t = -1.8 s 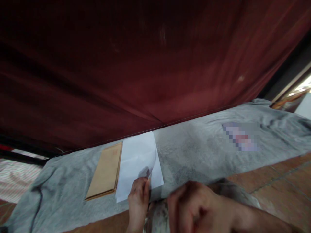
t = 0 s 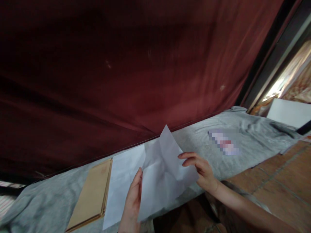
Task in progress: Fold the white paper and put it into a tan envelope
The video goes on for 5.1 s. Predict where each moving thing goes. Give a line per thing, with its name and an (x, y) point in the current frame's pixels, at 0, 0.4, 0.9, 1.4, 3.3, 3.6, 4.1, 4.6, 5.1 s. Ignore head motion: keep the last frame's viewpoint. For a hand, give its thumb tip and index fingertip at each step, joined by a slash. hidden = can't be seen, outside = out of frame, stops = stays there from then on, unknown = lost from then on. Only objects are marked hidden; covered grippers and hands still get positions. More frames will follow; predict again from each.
white sheet of paper: (164, 173) (163, 160) (162, 148) (175, 169) (172, 155) stops
left hand: (145, 171)/(149, 169) (150, 160)/(149, 158) (148, 156)/(146, 152) (151, 162)/(155, 158) (160, 173)/(164, 171) (159, 167)/(160, 173) (157, 168)/(158, 174) (157, 169)/(157, 175) (159, 166)/(161, 161)
right hand: (188, 168)/(183, 169) (190, 142)/(182, 141) (180, 148)/(178, 147) (185, 149)/(183, 147) (190, 157)/(187, 158) (188, 154)/(188, 157) (188, 153)/(188, 154) (188, 155)/(188, 154) (188, 154)/(186, 147)

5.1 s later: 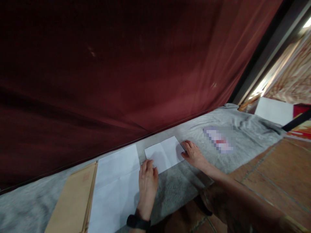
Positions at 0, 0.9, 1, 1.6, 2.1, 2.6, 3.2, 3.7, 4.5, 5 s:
left hand: (153, 168)/(154, 162) (165, 166)/(164, 156) (165, 165)/(162, 155) (161, 165)/(153, 156) (156, 165)/(150, 156) (162, 165)/(160, 154) (159, 164)/(151, 156) (158, 164)/(155, 154) (157, 163)/(151, 156) (153, 164)/(151, 156)
right hand: (184, 153)/(181, 145) (166, 159)/(164, 149) (167, 158)/(166, 148) (174, 154)/(174, 143) (175, 150)/(174, 140) (164, 160)/(162, 151) (172, 154)/(172, 144) (171, 151)/(171, 142) (170, 153)/(169, 144) (177, 148)/(179, 140)

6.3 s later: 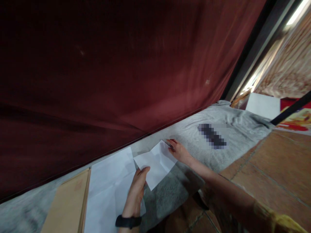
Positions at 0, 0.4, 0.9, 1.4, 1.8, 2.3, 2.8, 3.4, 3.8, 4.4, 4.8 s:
white sheet of paper: (156, 164) (151, 161) (151, 158) (154, 153) (159, 146) (159, 147) (155, 153) (163, 155) (163, 158) stops
left hand: (149, 167)/(148, 165) (144, 165)/(142, 161) (138, 161)/(141, 162) (141, 160)/(139, 155) (144, 158)/(144, 159) (141, 160)/(141, 158) (138, 158)/(136, 157) (146, 158)/(146, 150) (166, 166)/(167, 156) (170, 175)/(173, 166) (172, 178)/(175, 168)
right hand: (170, 149)/(165, 142) (166, 166)/(155, 156) (163, 160)/(155, 156) (168, 148)/(162, 148) (171, 144)/(168, 144) (169, 147)/(167, 146) (167, 153)/(166, 153) (170, 162)/(173, 161) (171, 169)/(169, 175) (162, 160)/(158, 157) (158, 155)/(154, 150)

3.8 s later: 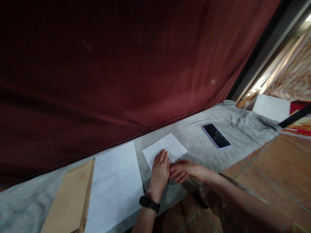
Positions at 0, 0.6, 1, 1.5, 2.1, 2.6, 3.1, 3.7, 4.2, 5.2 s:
left hand: (167, 162)/(169, 153) (171, 171)/(174, 163) (173, 174)/(176, 164) (164, 168)/(167, 159) (165, 157)/(165, 149) (154, 156)/(151, 149) (154, 157)/(151, 149) (133, 151)/(133, 147) (151, 170)/(156, 165) (153, 166)/(153, 159)
right hand: (172, 165)/(170, 170) (163, 156)/(159, 153) (159, 151)/(156, 146) (166, 161)/(162, 158) (174, 171)/(169, 168) (183, 147)/(184, 143) (180, 150)/(182, 151) (174, 166)/(170, 167) (174, 149)/(172, 146) (167, 164)/(162, 156)

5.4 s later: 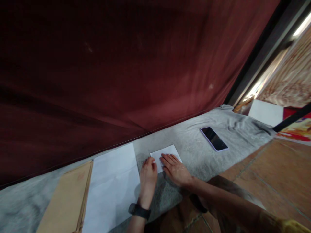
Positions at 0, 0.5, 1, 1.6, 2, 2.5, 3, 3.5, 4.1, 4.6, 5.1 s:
left hand: (154, 164)/(157, 161) (174, 176)/(167, 162) (173, 182)/(164, 166) (169, 181)/(160, 166) (174, 181)/(172, 169) (172, 179)/(169, 165) (166, 169)/(157, 159) (164, 165)/(155, 155) (157, 168)/(151, 157) stops
right hand: (165, 168)/(159, 160) (169, 168)/(163, 158) (175, 162)/(170, 153) (179, 157)/(174, 149) (161, 170)/(156, 162) (165, 161)/(161, 153) (172, 157)/(169, 147) (173, 163)/(171, 146) (179, 158)/(174, 145) (173, 155)/(170, 144) (176, 150)/(175, 151)

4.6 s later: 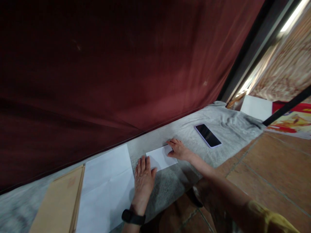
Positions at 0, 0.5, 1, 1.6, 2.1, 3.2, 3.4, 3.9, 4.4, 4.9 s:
white sheet of paper: (161, 159) (164, 159) (160, 157) (160, 157) (160, 157) (161, 157) (161, 162) (161, 162) (161, 162) (153, 156)
left hand: (153, 168)/(148, 158) (151, 167)/(148, 158) (164, 170)/(163, 159) (158, 165)/(151, 156) (151, 164)/(144, 156) (157, 166)/(149, 157) (167, 170)/(158, 159) (171, 173)/(160, 159) (168, 173)/(160, 158) (147, 159)/(150, 158)
right hand: (169, 154)/(165, 143) (172, 149)/(171, 150) (172, 151)/(170, 151) (167, 165)/(163, 155) (171, 161)/(169, 148) (172, 155)/(170, 151) (172, 155)/(171, 156) (169, 160)/(169, 160) (165, 160)/(167, 161) (168, 148)/(168, 146)

